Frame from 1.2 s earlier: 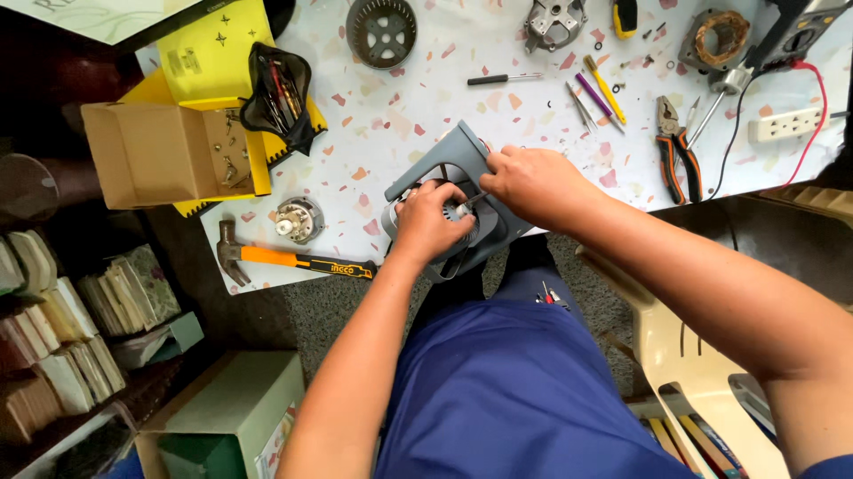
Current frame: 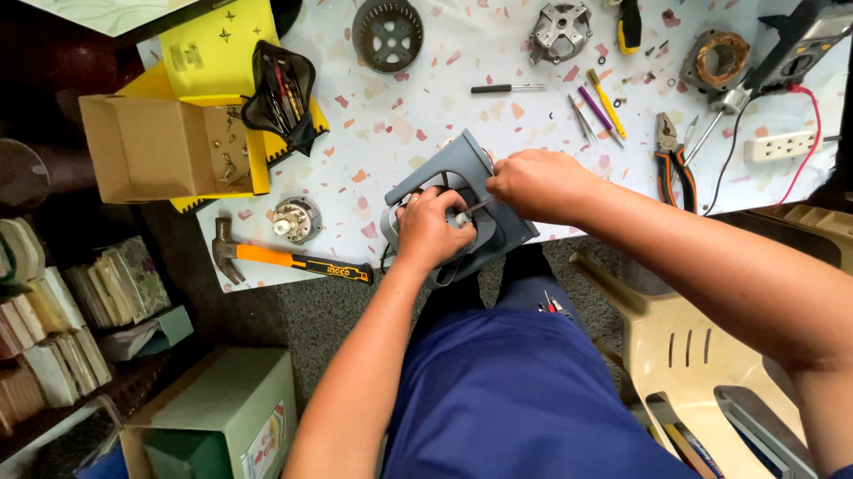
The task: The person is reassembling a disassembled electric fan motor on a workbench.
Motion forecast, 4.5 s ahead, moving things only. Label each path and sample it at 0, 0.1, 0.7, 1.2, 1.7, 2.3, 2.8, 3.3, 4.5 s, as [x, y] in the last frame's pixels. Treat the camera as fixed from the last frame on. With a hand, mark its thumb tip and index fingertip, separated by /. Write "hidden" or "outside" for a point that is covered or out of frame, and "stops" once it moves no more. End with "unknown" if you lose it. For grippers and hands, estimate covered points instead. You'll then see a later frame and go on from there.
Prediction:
right hand: [509, 186]/[515, 197] [511, 186]/[513, 197] [505, 186]/[503, 191] [501, 189]/[507, 192] [508, 185]/[500, 188] [507, 191]/[504, 192] [496, 192]/[503, 191] [506, 205]/[508, 206] [505, 199]/[506, 216]

